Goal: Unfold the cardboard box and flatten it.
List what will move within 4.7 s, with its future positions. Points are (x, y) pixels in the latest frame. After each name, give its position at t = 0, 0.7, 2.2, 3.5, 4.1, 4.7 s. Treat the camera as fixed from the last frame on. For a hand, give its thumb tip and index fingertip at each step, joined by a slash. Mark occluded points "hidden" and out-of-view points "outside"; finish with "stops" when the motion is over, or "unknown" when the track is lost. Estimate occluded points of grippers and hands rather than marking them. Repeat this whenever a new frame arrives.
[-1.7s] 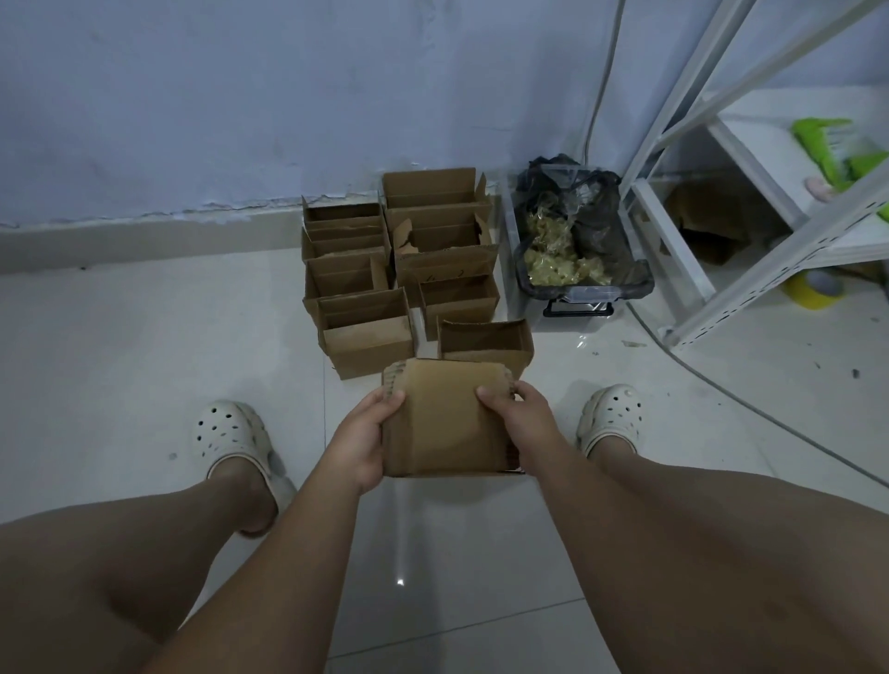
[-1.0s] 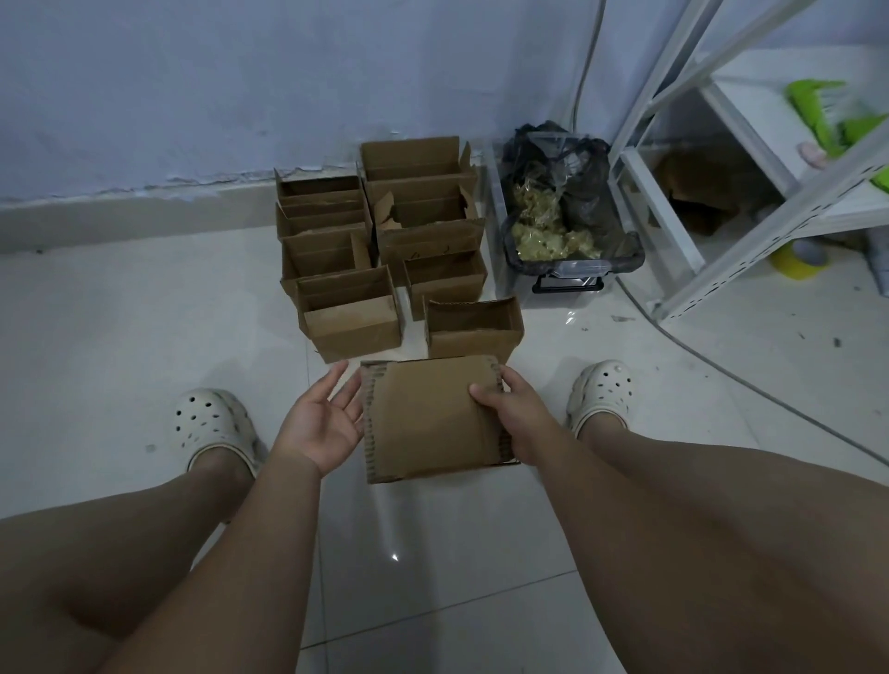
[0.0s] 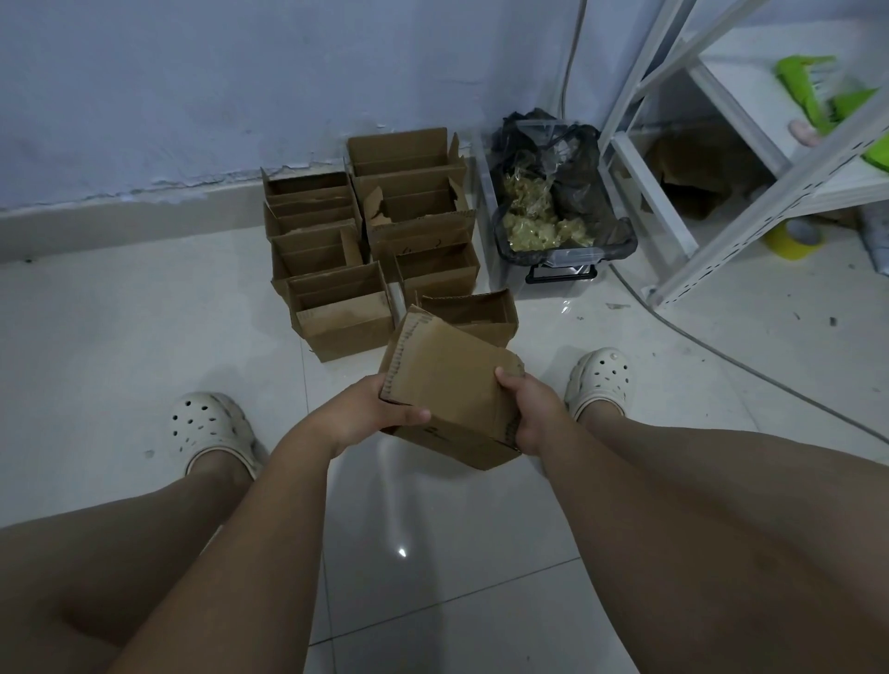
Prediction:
flattened brown cardboard box: (450, 389) (445, 404) (421, 401) (361, 389) (381, 408) (359, 411)
left hand: (435, 408)/(422, 372) (432, 412)/(415, 380) (405, 392)/(400, 394) (386, 428)/(388, 420) (348, 458)/(352, 445) (341, 461)/(332, 455)
right hand: (494, 371)/(491, 372) (488, 382)/(490, 389) (490, 354)/(463, 376) (442, 423)/(437, 416) (469, 435)/(485, 420) (461, 370)/(454, 370)

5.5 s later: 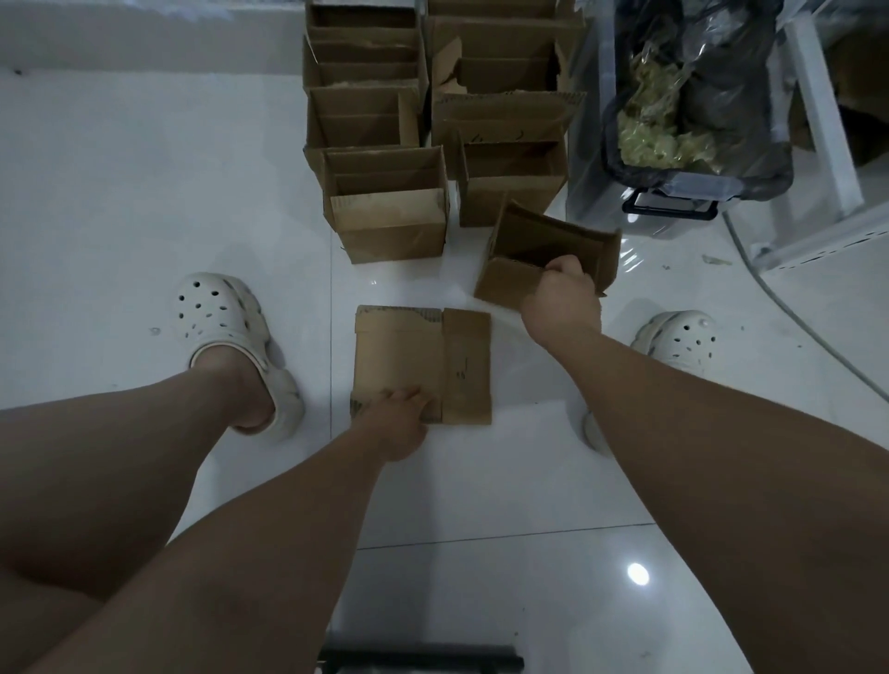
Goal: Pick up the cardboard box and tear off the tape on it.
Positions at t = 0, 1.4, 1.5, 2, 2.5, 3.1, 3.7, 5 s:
small taped cardboard box: (546, 260) (498, 363) (491, 374) (484, 381) (473, 332) (462, 339) stops
strip of clear packing tape: hidden (493, 366) (488, 377) (484, 378) (473, 332) (464, 339) stops
left hand: (422, 419)/(429, 387) (477, 315)/(474, 295) (476, 324)/(471, 306) (442, 332)/(445, 343) (438, 313)/(407, 315) (428, 326)/(408, 317) (424, 314)/(402, 330) (419, 317)/(401, 333)
right hand: (544, 296)/(541, 283) (522, 295)/(503, 322) (512, 302)/(497, 331) (556, 346)/(548, 377) (518, 331)/(518, 322) (509, 331)/(518, 334) (507, 335)/(510, 348) (507, 334)/(517, 341)

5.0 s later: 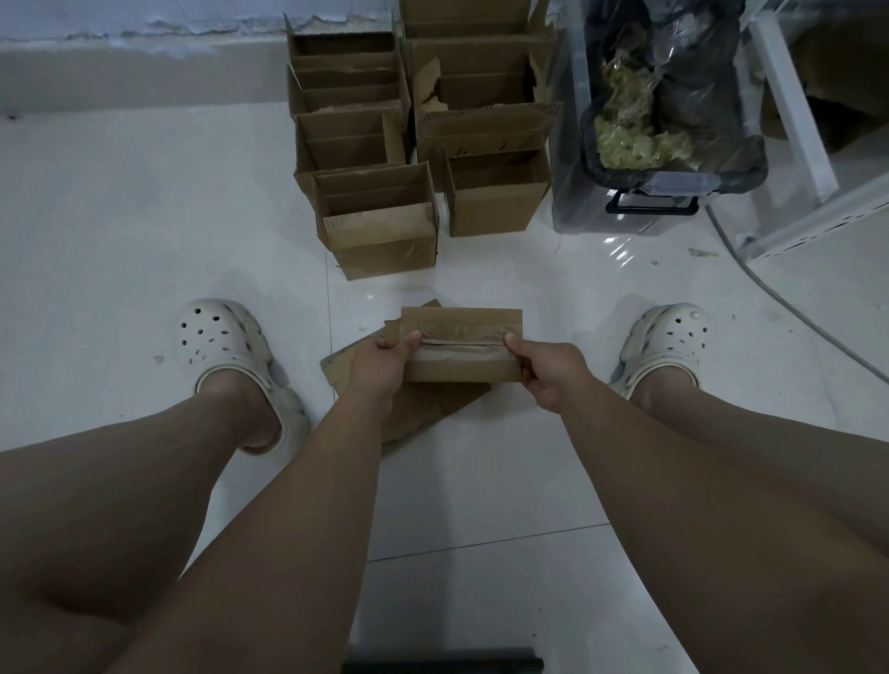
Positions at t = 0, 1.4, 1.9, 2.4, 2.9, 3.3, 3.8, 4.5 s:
small taped cardboard box: (460, 345) (443, 350) (440, 345) (437, 344) (434, 333) (434, 333) (430, 332) (436, 342)
strip of clear packing tape: (461, 342) (453, 352) (451, 346) (446, 345) (448, 329) (441, 326) (435, 327) (443, 331)
left hand: (417, 328)/(400, 344) (403, 336)/(391, 340) (395, 334)/(385, 345) (380, 343)/(375, 351) (429, 329)/(351, 322) (420, 321)/(351, 331) (414, 325)/(350, 333) (424, 334)/(355, 341)
right hand: (503, 339)/(513, 345) (506, 348)/(499, 353) (503, 345)/(498, 342) (485, 339)/(489, 336) (464, 320)/(460, 296) (451, 316)/(442, 306) (442, 320)/(436, 301) (451, 310)/(445, 312)

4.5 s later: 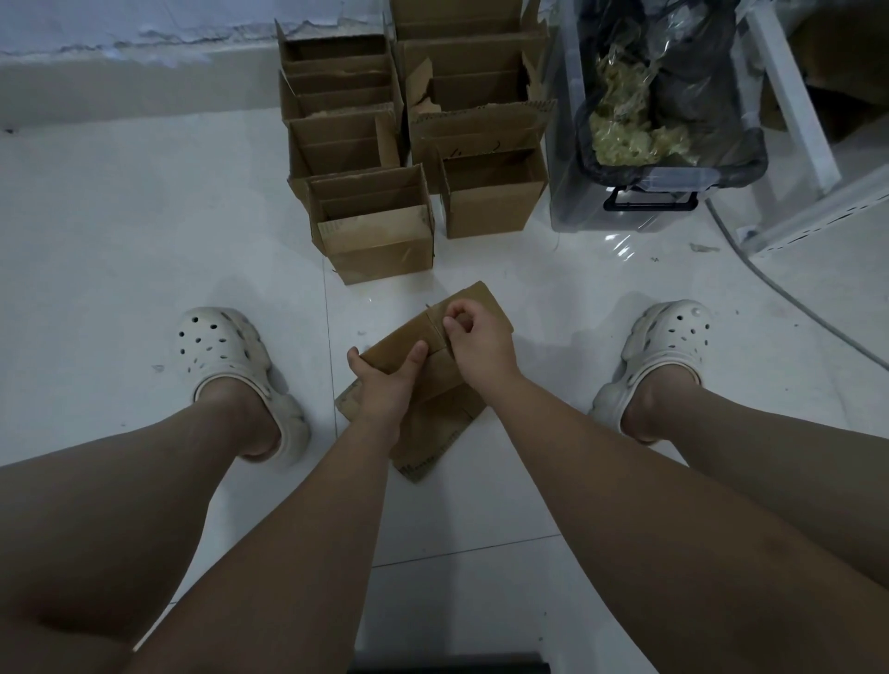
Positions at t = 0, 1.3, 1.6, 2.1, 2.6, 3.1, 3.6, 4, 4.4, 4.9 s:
strip of clear packing tape: (440, 335) (448, 335) (448, 333) (452, 336) (459, 336) (453, 333) (455, 332) (456, 328) (460, 324) (465, 330)
left hand: (421, 338)/(353, 346) (428, 334)/(361, 336) (424, 336)/(358, 339) (426, 343)/(360, 341) (435, 334)/(367, 333) stops
right hand: (448, 314)/(442, 315) (464, 318)/(456, 305) (457, 315)/(452, 315) (464, 313)/(460, 321) (483, 325)/(479, 318) (472, 316)/(466, 310) (477, 314)/(474, 317) (469, 319)/(468, 315) (473, 318)/(473, 295) (464, 325)/(464, 325)

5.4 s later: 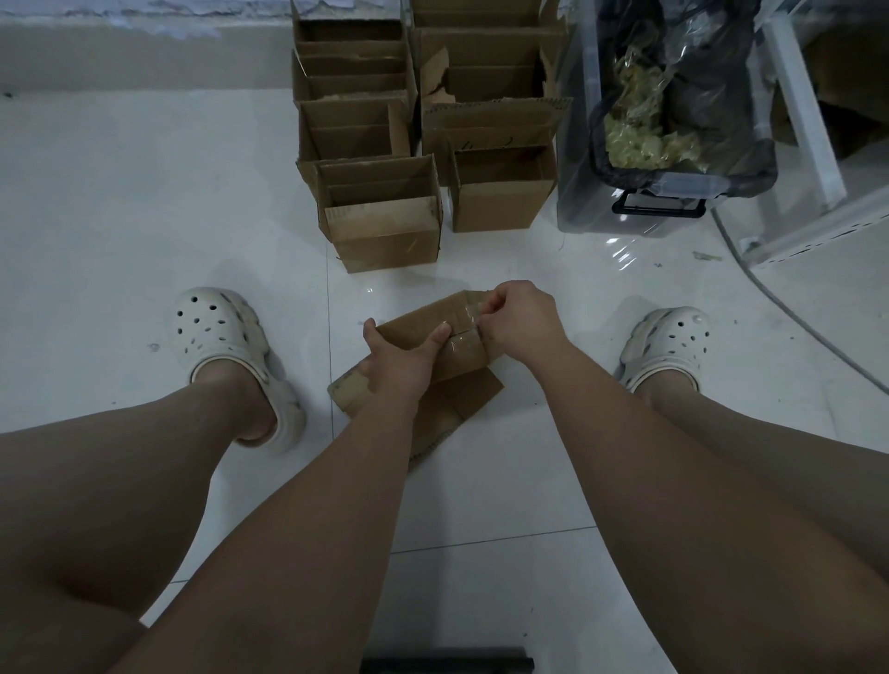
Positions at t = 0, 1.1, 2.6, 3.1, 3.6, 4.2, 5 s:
small taped cardboard box: (440, 339) (423, 318) (431, 329) (431, 331) stops
strip of clear packing tape: (472, 324) (454, 316) (438, 329) (433, 328) (422, 324) (435, 321) (417, 318)
left hand: (447, 321)/(370, 320) (464, 343)/(466, 304) (461, 346)/(467, 350) (445, 331)/(454, 343) (413, 332)/(421, 323) (467, 322)/(439, 302) (418, 326)/(428, 325)
right hand: (486, 313)/(481, 313) (494, 316)/(488, 312) (482, 342)/(464, 333) (487, 362)/(473, 335) (477, 378)/(469, 352) (470, 377)/(468, 353) (471, 382)/(466, 357)

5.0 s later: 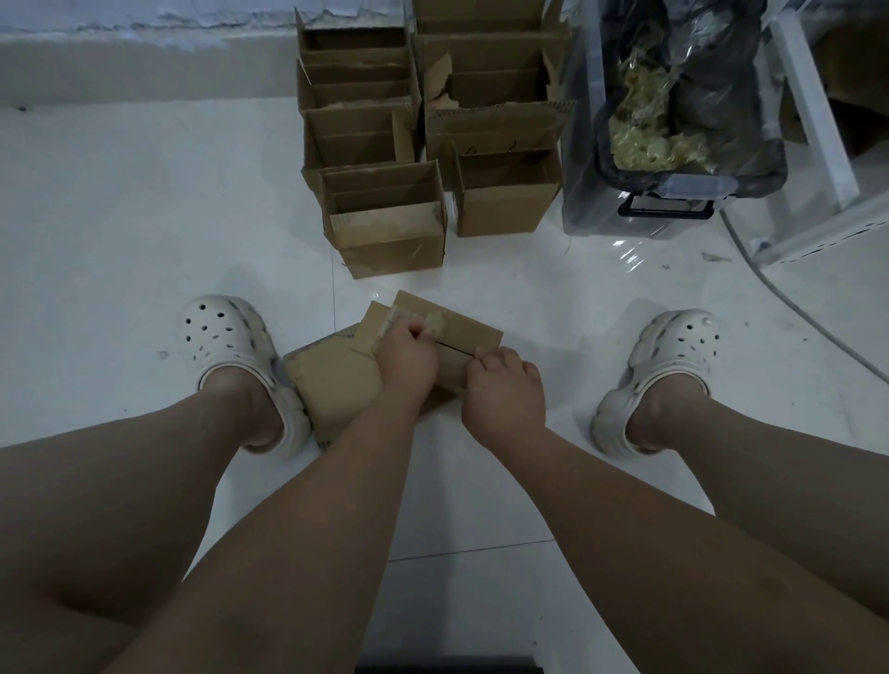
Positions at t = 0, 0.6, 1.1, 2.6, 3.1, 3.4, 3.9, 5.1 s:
small taped cardboard box: (438, 342) (440, 344) (441, 346) (450, 357) (458, 355) stops
strip of clear packing tape: (422, 324) (407, 317) (400, 325) (402, 329) (388, 329) (385, 319) (395, 325) (385, 344)
left hand: (423, 332)/(433, 331) (427, 336)/(400, 317) (418, 335)/(404, 334) (387, 333)/(388, 342) (374, 347)/(384, 349) (394, 311)/(401, 341) (386, 339)/(393, 355) (405, 355)/(390, 354)
right hand: (477, 388)/(471, 363) (460, 409)/(453, 356) (463, 407)/(452, 366) (477, 403)/(459, 355) (480, 404)/(468, 352) (483, 401)/(474, 348) stops

